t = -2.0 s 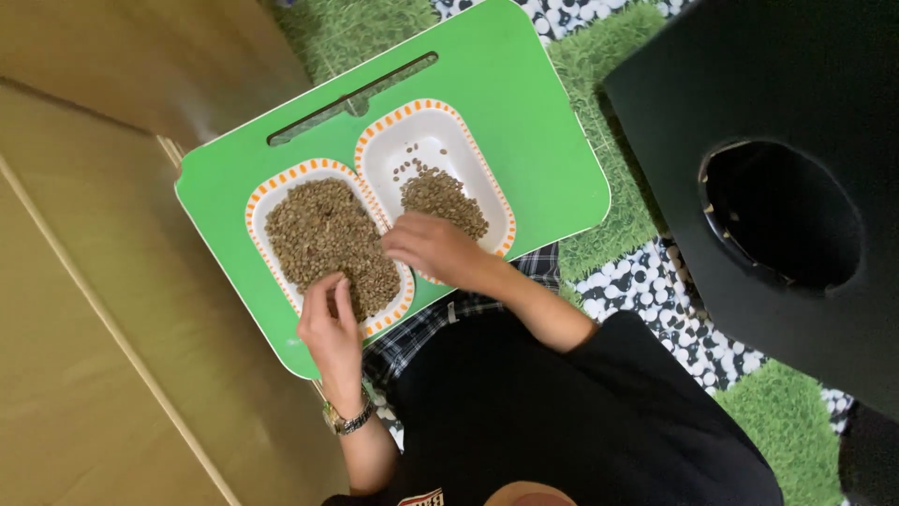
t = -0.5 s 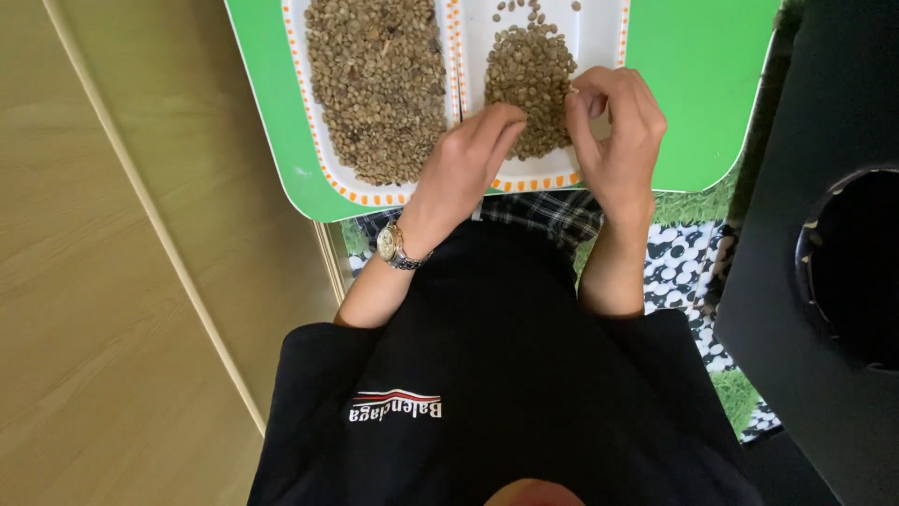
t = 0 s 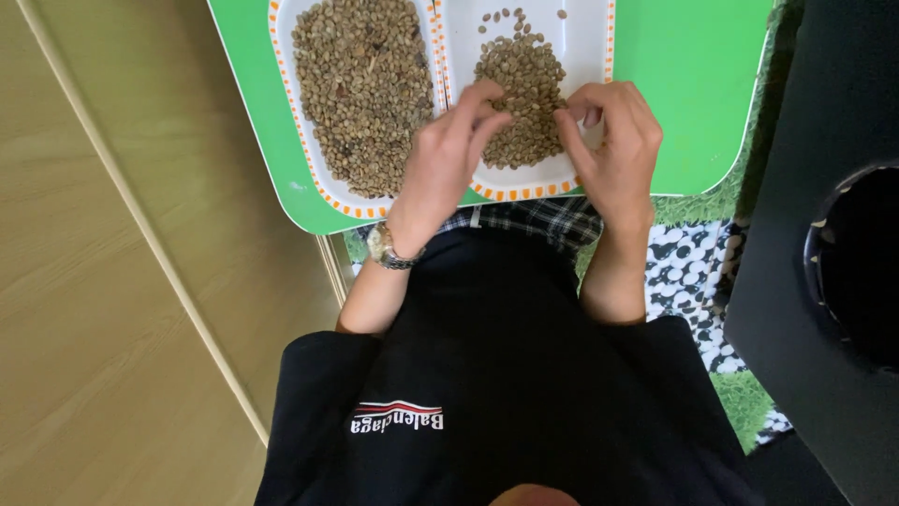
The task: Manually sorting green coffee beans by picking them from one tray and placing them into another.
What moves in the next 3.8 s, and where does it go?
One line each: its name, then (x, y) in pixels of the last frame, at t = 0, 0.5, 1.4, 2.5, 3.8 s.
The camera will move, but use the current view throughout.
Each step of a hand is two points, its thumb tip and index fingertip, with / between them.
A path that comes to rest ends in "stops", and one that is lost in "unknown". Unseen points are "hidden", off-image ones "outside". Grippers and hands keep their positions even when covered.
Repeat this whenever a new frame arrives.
left hand: (502, 114)/(499, 89) (393, 119)/(388, 108) (354, 120)/(350, 108) (369, 99)/(360, 64) (404, 94)/(407, 80)
right hand: (563, 113)/(571, 104) (537, 84)/(530, 74) (420, 60)/(413, 49) (384, 79)/(372, 66) (420, 86)/(412, 63)

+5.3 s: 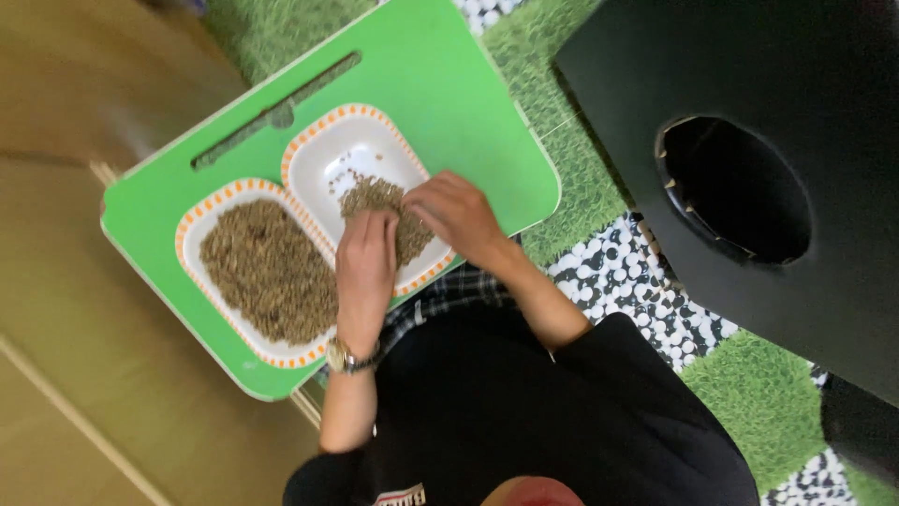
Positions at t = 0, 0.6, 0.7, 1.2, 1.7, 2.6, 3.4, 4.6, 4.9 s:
green coffee bean: hidden hidden hidden hidden hidden hidden (229, 306) (344, 277) (371, 252)
left hand: (395, 218)/(395, 223) (384, 199)/(380, 203) (394, 202)/(385, 208) (348, 277)/(350, 265) (235, 308)/(224, 297) (247, 309)/(235, 286) (231, 312)/(225, 310) (345, 279)/(341, 282) (373, 257)/(368, 257)
right hand: (414, 203)/(404, 200) (424, 233)/(417, 226) (421, 235)/(414, 227) (416, 228)/(414, 225) (357, 259)/(352, 251) (265, 280)/(246, 272) (252, 292)/(236, 285) (408, 231)/(411, 231) (413, 232)/(420, 232)

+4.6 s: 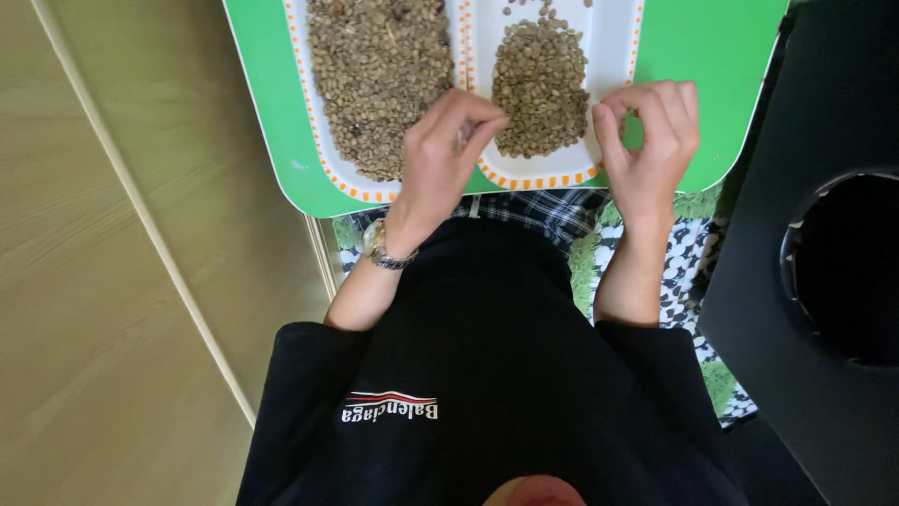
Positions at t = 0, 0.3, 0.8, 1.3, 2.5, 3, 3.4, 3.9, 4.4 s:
green coffee bean: (506, 117) (556, 106) hidden hidden hidden hidden hidden hidden hidden
left hand: (503, 121)/(500, 122) (552, 113)/(548, 110) (507, 161)/(522, 141) (359, 120)/(348, 94) (375, 105)/(380, 88) (519, 117)/(523, 113) (595, 141)/(570, 145) (600, 150)/(572, 156) (384, 139)/(391, 136)
right hand: (598, 105)/(608, 110) (606, 111)/(614, 117) (575, 115)/(584, 118) (390, 121)/(383, 102) (421, 118)/(414, 115) (578, 90)/(583, 90) (610, 103)/(625, 106) (613, 96)/(624, 99) (452, 112)/(458, 76)

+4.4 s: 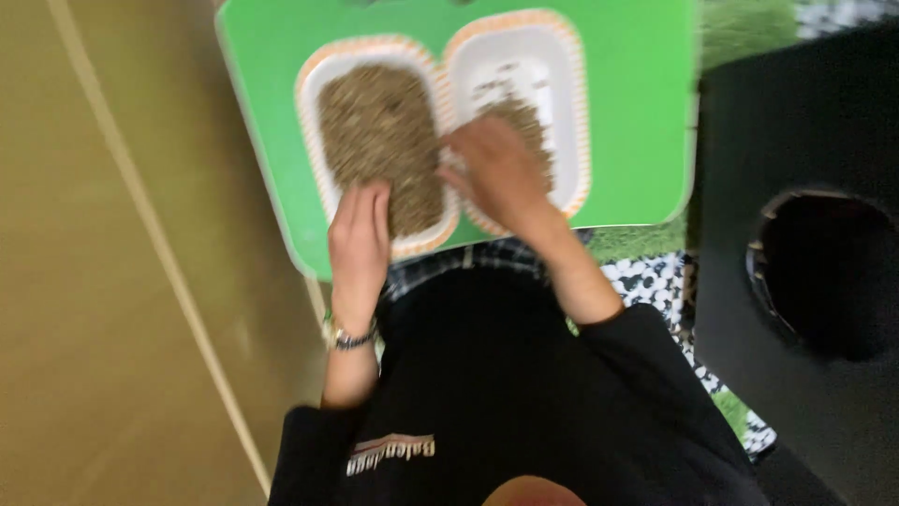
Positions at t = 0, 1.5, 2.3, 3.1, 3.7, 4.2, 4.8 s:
left hand: (386, 192)/(392, 190) (382, 173)/(376, 151) (382, 175)/(378, 158) (380, 176)/(374, 164) (377, 175)/(365, 160) (368, 174)/(359, 161) (368, 167)/(365, 150)
right hand: (441, 169)/(442, 141) (400, 165)/(391, 142) (400, 166)/(384, 152) (402, 164)/(399, 155) (389, 161)/(380, 146) (389, 152)/(385, 151) (383, 164)/(384, 159)

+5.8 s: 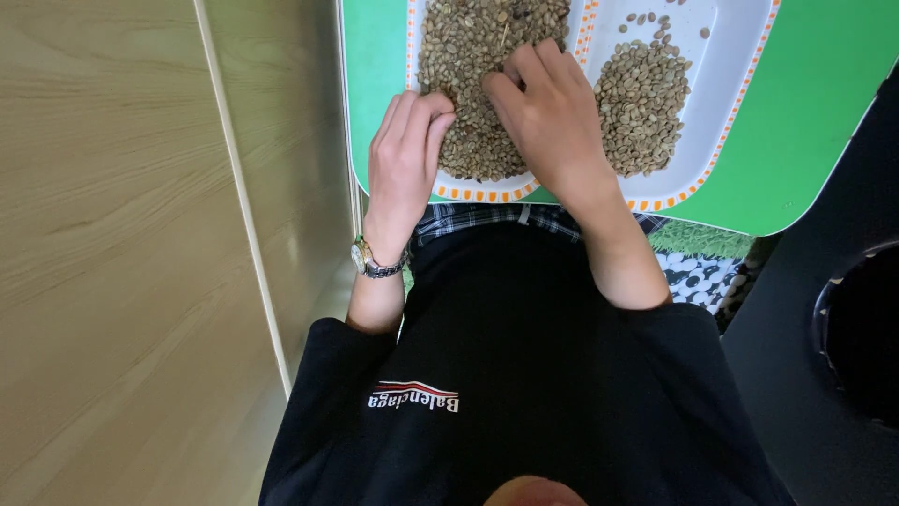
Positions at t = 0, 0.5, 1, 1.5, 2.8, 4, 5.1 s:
green coffee bean: (454, 112) (490, 118) (649, 108) hidden hidden hidden hidden
left hand: (453, 116)/(448, 111) (486, 126)/(484, 115) (643, 118)/(631, 110) (534, 140)/(539, 124) (463, 80)/(469, 68) (658, 145)/(676, 142) (681, 157)/(686, 154)
right hand: (491, 88)/(492, 82) (648, 103)/(650, 91) (703, 128)/(713, 122) (660, 128)/(668, 122) (619, 130)/(625, 118) (665, 141)/(674, 151) (638, 150)/(640, 150)

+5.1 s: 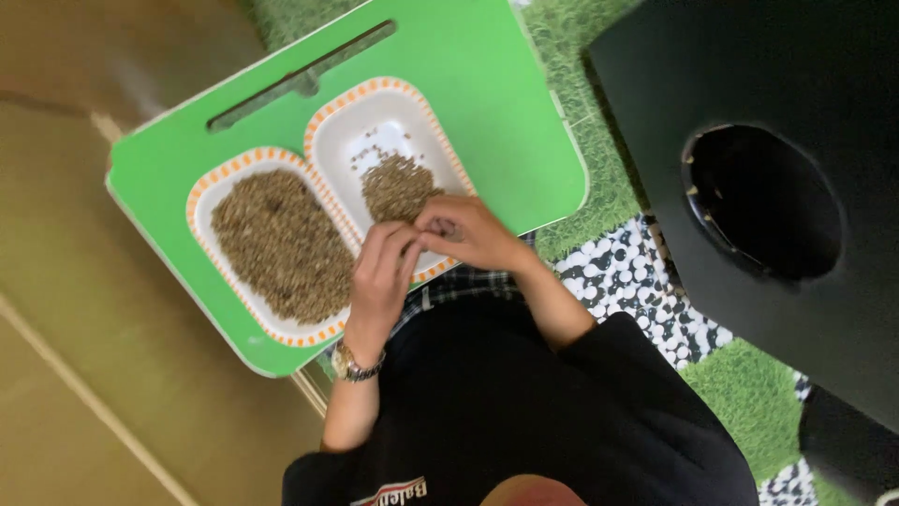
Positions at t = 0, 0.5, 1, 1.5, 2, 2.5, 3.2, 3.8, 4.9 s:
left hand: (424, 232)/(419, 231) (334, 292)/(324, 286) (266, 294)/(252, 274) (260, 289)/(254, 277) (259, 288)/(253, 278) (260, 285)/(253, 282) (268, 282)/(264, 272) (276, 277)/(267, 272) (316, 269)/(311, 270)
right hand: (417, 237)/(420, 236) (429, 223)/(433, 215) (294, 265)/(276, 254) (266, 264)/(257, 259) (269, 268)/(261, 264) (377, 222)/(379, 216) (414, 219)/(415, 215) (414, 224)/(417, 221) (374, 252)/(376, 244)

